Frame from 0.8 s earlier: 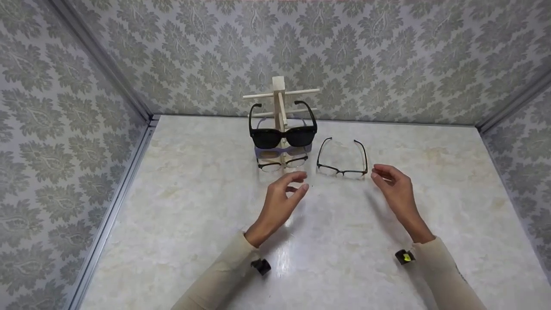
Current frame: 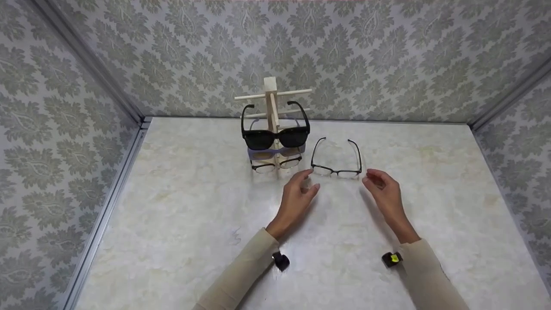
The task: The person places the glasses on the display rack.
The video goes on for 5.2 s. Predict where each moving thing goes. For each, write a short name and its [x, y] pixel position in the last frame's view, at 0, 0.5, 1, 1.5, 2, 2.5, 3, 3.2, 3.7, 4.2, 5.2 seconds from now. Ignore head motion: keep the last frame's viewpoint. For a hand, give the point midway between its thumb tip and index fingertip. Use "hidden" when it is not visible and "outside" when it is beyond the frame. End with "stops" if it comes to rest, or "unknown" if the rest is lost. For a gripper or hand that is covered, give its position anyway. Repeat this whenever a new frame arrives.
thin black half-rim eyeglasses: [335, 171] [335, 171] [335, 171] [339, 175] [344, 179] [349, 181] [351, 174] [351, 171] [346, 161] [330, 147] [292, 127]
left hand: [311, 175] [313, 165] [315, 164] [315, 167] [318, 169] [321, 169] [320, 163] [320, 160] [313, 150] [295, 137] [252, 116]
right hand: [359, 172] [356, 167] [352, 164] [356, 168] [362, 171] [369, 172] [373, 165] [373, 161] [369, 150] [356, 134] [322, 110]

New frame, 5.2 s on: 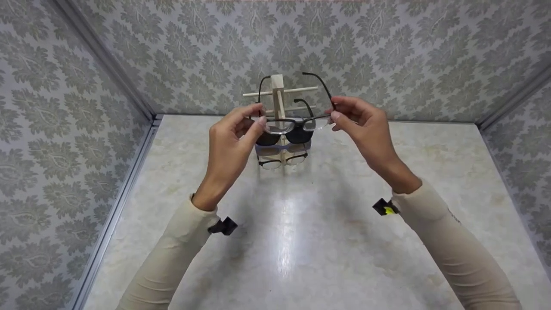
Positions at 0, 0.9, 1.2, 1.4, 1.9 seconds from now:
thin black half-rim eyeglasses: [298, 122] [282, 115] stops
left hand: [260, 112] [245, 105] stops
right hand: [327, 107] [307, 101] stops

